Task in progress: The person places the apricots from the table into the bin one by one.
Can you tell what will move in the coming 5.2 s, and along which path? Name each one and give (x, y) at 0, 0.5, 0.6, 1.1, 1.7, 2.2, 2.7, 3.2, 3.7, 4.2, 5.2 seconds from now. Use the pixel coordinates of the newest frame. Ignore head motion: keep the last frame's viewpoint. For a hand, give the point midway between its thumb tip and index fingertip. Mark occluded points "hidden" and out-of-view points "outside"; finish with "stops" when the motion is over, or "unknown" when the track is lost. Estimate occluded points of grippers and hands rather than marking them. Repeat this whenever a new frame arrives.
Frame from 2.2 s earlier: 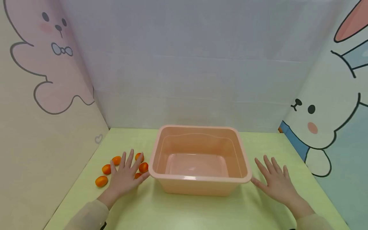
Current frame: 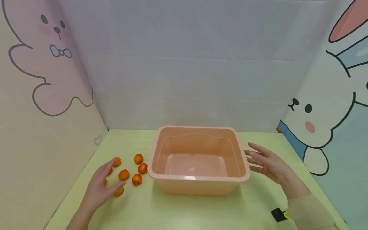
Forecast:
orange apricot: (105, 182) (105, 182) (105, 182) (105, 182) (105, 182) (105, 182) (105, 182) (100, 183) (101, 183) (100, 182) (99, 172)
left hand: (119, 171) (108, 168) (106, 168) (100, 169) (96, 172) (97, 176) (100, 180) (100, 182) (100, 183) (100, 182) (99, 172)

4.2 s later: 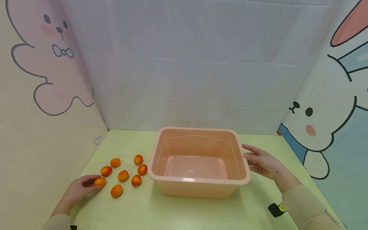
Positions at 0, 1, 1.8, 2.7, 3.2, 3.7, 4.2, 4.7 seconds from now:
orange apricot: (100, 183) (98, 173) (120, 154) (154, 131) (180, 118) (207, 125) (224, 143) (224, 151)
left hand: (99, 183) (99, 172) (120, 154) (154, 131) (180, 119) (207, 126) (224, 144) (224, 152)

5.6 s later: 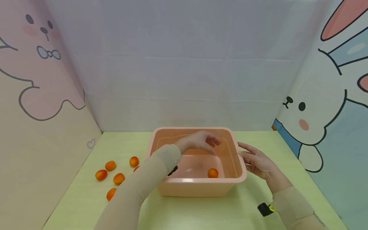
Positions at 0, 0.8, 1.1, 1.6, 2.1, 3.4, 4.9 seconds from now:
left hand: (217, 149) (215, 131) (210, 130) (191, 129) (167, 127) (133, 153) (100, 165)

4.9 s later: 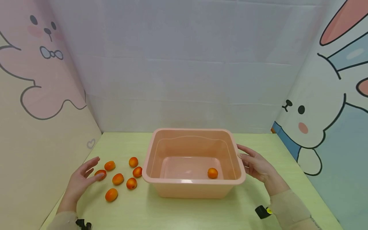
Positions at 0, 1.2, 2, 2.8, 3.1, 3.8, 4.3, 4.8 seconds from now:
red-orange apricot: (101, 175) (101, 175) (100, 175) (97, 170) (98, 164) (114, 151) (124, 141) (135, 132)
left hand: (100, 165) (102, 172) (101, 174) (98, 169) (99, 163) (115, 149) (124, 139) (135, 131)

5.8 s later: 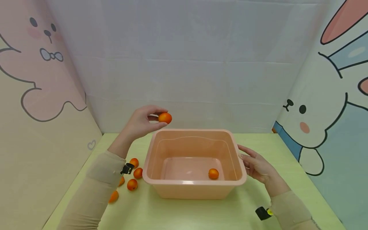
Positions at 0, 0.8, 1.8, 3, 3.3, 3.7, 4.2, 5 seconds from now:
red-orange apricot: (165, 118) (197, 128) (203, 148) (189, 179) stops
left hand: (166, 119) (198, 128) (205, 148) (202, 150) (204, 148) (205, 144) (199, 136) (173, 130)

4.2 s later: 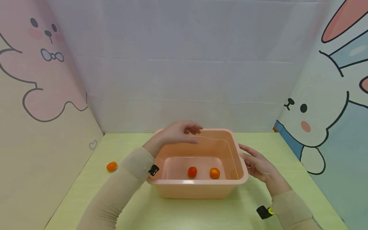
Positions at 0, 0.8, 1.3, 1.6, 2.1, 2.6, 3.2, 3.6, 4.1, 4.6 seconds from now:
left hand: (200, 136) (174, 130) (151, 133) (139, 137) (131, 149) (121, 163) (113, 179) (115, 189) (116, 195) (115, 195)

